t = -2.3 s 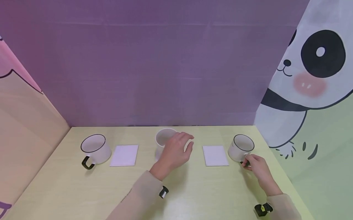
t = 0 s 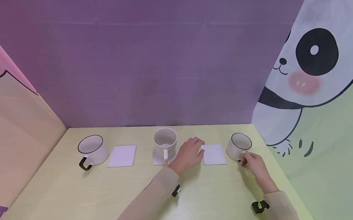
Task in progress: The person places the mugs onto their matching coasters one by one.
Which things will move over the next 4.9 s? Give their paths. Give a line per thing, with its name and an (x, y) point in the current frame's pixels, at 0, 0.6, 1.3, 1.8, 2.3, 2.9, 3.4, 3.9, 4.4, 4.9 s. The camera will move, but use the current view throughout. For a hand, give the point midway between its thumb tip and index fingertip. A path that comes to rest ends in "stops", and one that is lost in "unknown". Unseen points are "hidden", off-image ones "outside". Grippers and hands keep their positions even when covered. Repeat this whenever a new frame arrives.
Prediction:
left hand: (198, 146) (199, 149) (198, 152) (198, 154) (198, 156) stops

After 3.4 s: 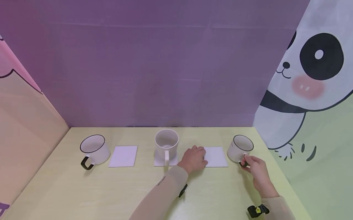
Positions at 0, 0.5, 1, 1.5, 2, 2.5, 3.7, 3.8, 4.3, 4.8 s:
small white mug with black rim and handle: (240, 149) (241, 149) (243, 146) (242, 144) (240, 144) (237, 144) (231, 143) (230, 143) (228, 142) (226, 141)
right hand: (237, 156) (238, 155) (240, 154) (240, 152) (238, 151) (235, 152) (230, 151) (229, 151) (227, 150) (225, 149)

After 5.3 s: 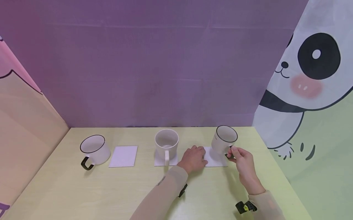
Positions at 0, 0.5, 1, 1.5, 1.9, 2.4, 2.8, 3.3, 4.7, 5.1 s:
small white mug with black rim and handle: (224, 140) (222, 140) (221, 141) (219, 142) (219, 143) (218, 144) (217, 145) stops
right hand: (224, 148) (222, 148) (220, 148) (219, 148) (218, 148) (217, 149) (216, 149) (216, 150) (215, 153) (215, 154)

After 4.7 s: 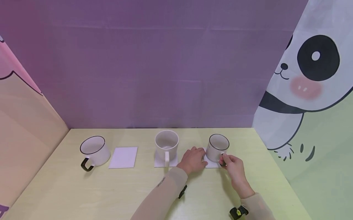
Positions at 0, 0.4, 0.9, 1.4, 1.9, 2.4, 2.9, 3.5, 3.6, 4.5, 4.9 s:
left hand: (200, 157) (200, 157) (200, 158) (199, 160) (200, 156) (201, 153) (199, 151) (192, 147) (189, 146) (171, 140) (168, 139)

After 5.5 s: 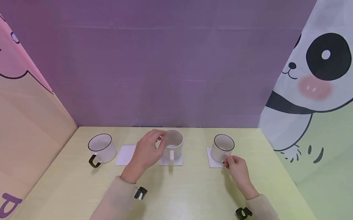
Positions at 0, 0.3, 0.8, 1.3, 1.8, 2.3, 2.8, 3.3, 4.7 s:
left hand: (163, 136) (160, 135) (152, 133) (147, 133) (140, 133) (135, 134) (128, 138) (120, 141) (100, 148)

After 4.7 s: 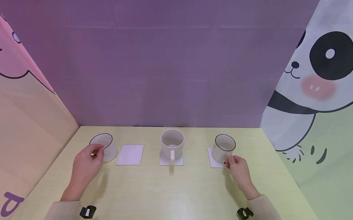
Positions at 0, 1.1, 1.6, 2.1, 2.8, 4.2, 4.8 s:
left hand: (101, 148) (92, 152) (92, 154) (91, 156) (93, 156) stops

